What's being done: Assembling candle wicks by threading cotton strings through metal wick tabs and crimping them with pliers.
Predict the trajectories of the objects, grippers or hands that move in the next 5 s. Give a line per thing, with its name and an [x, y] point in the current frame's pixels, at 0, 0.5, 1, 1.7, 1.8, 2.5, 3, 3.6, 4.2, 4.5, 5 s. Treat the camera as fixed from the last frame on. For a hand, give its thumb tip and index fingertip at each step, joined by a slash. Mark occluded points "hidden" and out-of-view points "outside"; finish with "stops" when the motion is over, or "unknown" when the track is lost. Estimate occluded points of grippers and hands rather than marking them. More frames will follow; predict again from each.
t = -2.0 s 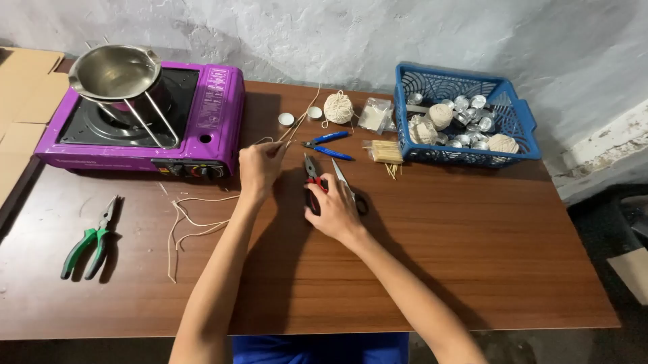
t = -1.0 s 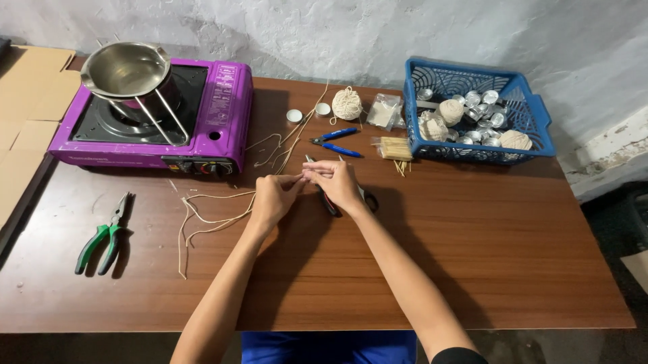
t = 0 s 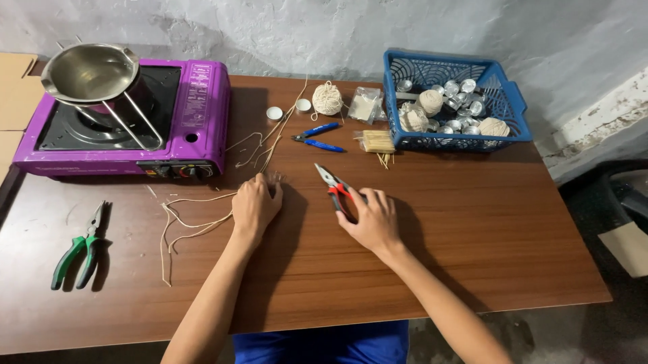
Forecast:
red-handled pliers: [336, 189] [371, 200] stops
black-handled scissors: [350, 190] hidden hidden [400, 213] stops
blue-handled wire cutters: [315, 138] [315, 138] [316, 140] [415, 191] [412, 190] [427, 201] stops
left hand: [277, 187]/[262, 189] [285, 188]/[260, 187] [285, 191]/[261, 187] [295, 198]/[274, 197] [297, 198]/[276, 199] [299, 198]/[276, 200] [300, 198]/[276, 200] [305, 186]/[285, 179] [350, 152]/[344, 148] [351, 151]/[342, 150] [338, 163]/[333, 163]
right hand: [340, 214]/[350, 191] [353, 191]/[361, 168] [316, 152]/[321, 129] [403, 202]/[418, 189] [399, 200]/[415, 189] [381, 165]/[384, 159] [377, 160]/[381, 155] [359, 154]/[365, 147] stops

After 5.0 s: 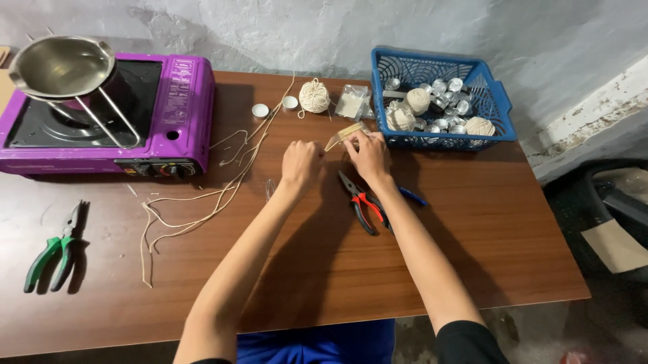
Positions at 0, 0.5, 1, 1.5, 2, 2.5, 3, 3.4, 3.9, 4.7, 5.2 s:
red-handled pliers: [359, 198] [359, 198] [359, 198] [360, 201] [364, 209] [364, 209] [373, 204] [382, 202] [390, 198] stops
black-handled scissors: [380, 207] [380, 207] [380, 207] [380, 207] [386, 210] [390, 210] [349, 219] [366, 212] stops
blue-handled wire cutters: [406, 196] [392, 192] [404, 188] [404, 188] [404, 188] [404, 188] [404, 188] [404, 188] [407, 187] [341, 219] [335, 226]
pair of wooden toothpicks: [331, 144] [290, 156] [296, 164] [302, 171] stops
left hand: [323, 158]/[318, 158] [283, 173]/[276, 170] [285, 181]/[282, 177] [294, 191]/[284, 190] [293, 192]/[289, 187] [289, 191]/[287, 184] [286, 190]/[278, 188] [286, 192]/[282, 188] stops
right hand: [345, 145]/[352, 142] [376, 207]/[392, 187] [376, 202]/[377, 190] [357, 224]/[361, 221] [391, 223]/[393, 213] [394, 217]/[398, 214] [351, 225]/[359, 223] [376, 211]/[384, 202] [393, 198]/[398, 189] [341, 234]/[346, 206] [329, 234]/[345, 210]

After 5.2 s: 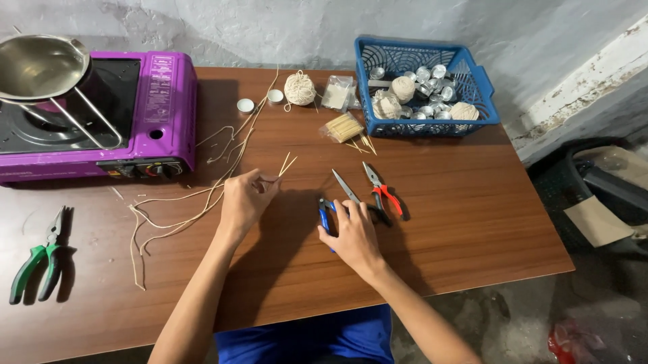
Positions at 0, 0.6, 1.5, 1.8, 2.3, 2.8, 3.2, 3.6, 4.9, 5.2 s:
red-handled pliers: [381, 188] [381, 188] [393, 176] stops
black-handled scissors: [353, 198] [353, 198] [373, 192] [366, 187] [369, 193] stops
blue-handled wire cutters: [327, 217] [348, 208] [349, 213] stops
pair of wooden toothpicks: [287, 164] [288, 165] [288, 165] [288, 167] [301, 174] [302, 177] [300, 188] [301, 193] hidden hidden
small coil of thin wire: hidden hidden hidden hidden hidden [257, 179] [257, 179] [257, 179] [286, 192] [288, 192]
left hand: [278, 187]/[273, 184] [278, 187]/[272, 185] [280, 188]/[271, 186] [280, 190]/[277, 184] [291, 195]/[289, 192] [292, 197]/[286, 192] [299, 188]/[299, 181] [294, 189]/[293, 182] [286, 182]/[276, 171] [291, 185]/[281, 173]
right hand: [322, 227]/[336, 202] [341, 213]/[349, 196] [362, 202]/[379, 181] [347, 217]/[362, 189] [307, 184]/[306, 177] [297, 177]/[295, 175] [293, 200]/[291, 181] [295, 195]/[292, 186] [294, 191]/[291, 184] [296, 187]/[293, 181]

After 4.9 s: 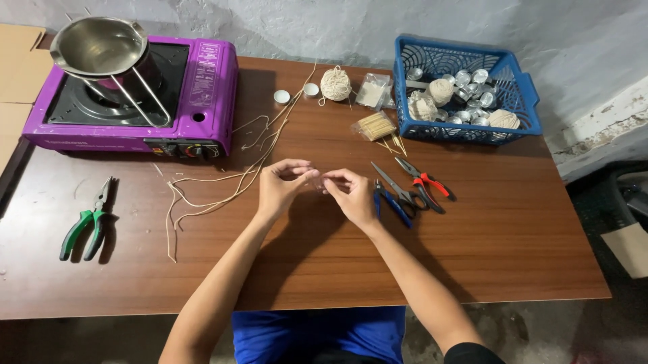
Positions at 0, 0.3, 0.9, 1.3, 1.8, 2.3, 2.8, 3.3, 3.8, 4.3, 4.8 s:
blue-handled wire cutters: [386, 200] [386, 200] [386, 200] [386, 200] [386, 200] [386, 200] [386, 200] [387, 205] [386, 209] [340, 203] [337, 202]
small coil of thin wire: [318, 182] [321, 182] [317, 178] [312, 178] [328, 192] [325, 188] [318, 179] [322, 178] [320, 175] stops
left hand: [319, 172]/[310, 160] [324, 175]/[315, 163] [313, 165]/[312, 159] [312, 161]/[310, 155] [329, 179]/[331, 174] [325, 178]/[323, 170] [315, 169]/[313, 162] [319, 171]/[316, 163] [316, 170]/[306, 160] [317, 171]/[303, 161] [314, 170]/[301, 161]
right hand: [325, 182]/[323, 175] [328, 178]/[327, 172] [330, 176]/[327, 170] [334, 176]/[338, 163] [332, 176]/[335, 162] [340, 173]/[343, 160] [378, 232]/[404, 210] [374, 222]/[398, 205] [379, 222]/[384, 200] [337, 200]/[326, 203] [335, 199]/[324, 207]

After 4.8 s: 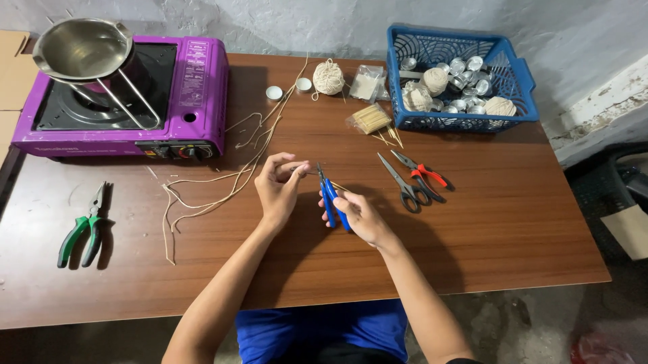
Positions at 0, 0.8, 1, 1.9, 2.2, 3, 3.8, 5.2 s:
blue-handled wire cutters: [331, 198] [332, 189] [333, 188] [377, 198] [377, 205] [376, 218] stops
small coil of thin wire: [313, 170] [315, 170] [316, 170] [305, 171] [299, 170] stops
length of cotton string: [206, 180] [206, 180] [206, 180] [206, 180] [206, 180] [206, 180] [180, 181] [170, 191]
left hand: [309, 165]/[295, 157] [311, 166]/[298, 157] [313, 167]/[301, 158] [300, 170]/[293, 158] [300, 170]/[290, 156] [299, 169]/[285, 155] [239, 164]/[234, 161] [229, 174]/[218, 172]
right hand: [331, 194]/[320, 202] [333, 193]/[331, 199] [332, 192]/[330, 197] [372, 208]/[386, 199] [369, 215]/[388, 202] [381, 194]/[371, 178] [409, 200]/[414, 183] [403, 197]/[407, 183]

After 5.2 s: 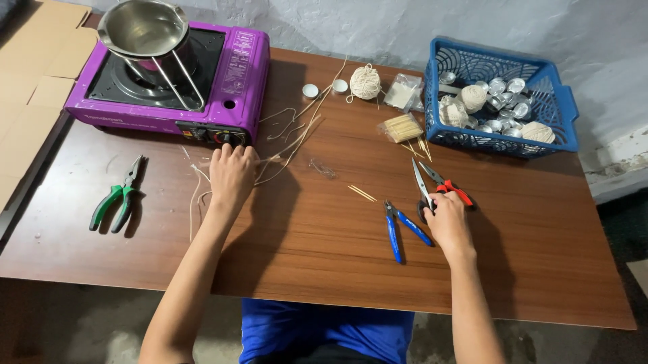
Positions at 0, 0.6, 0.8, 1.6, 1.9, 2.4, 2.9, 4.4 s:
black-handled scissors: [425, 194] [423, 192] [429, 193] [374, 168] [366, 168] [361, 174] [360, 175] [405, 179]
length of cotton string: [202, 172] [193, 155] [210, 147] [286, 147] [284, 153] [282, 157] [284, 156] [243, 128]
left hand: [259, 163]/[249, 160] [245, 141]/[249, 139] [267, 135]/[269, 132] [347, 145]/[348, 144] [346, 154]/[349, 152] [345, 157]/[345, 157] [345, 159]/[347, 157] [300, 149]/[299, 148]
right hand: [427, 210]/[432, 197] [426, 211]/[427, 202] [429, 214]/[434, 193] [365, 193]/[362, 181] [354, 183]/[353, 179] [348, 187]/[347, 183] [348, 193]/[345, 188] [400, 197]/[403, 190]

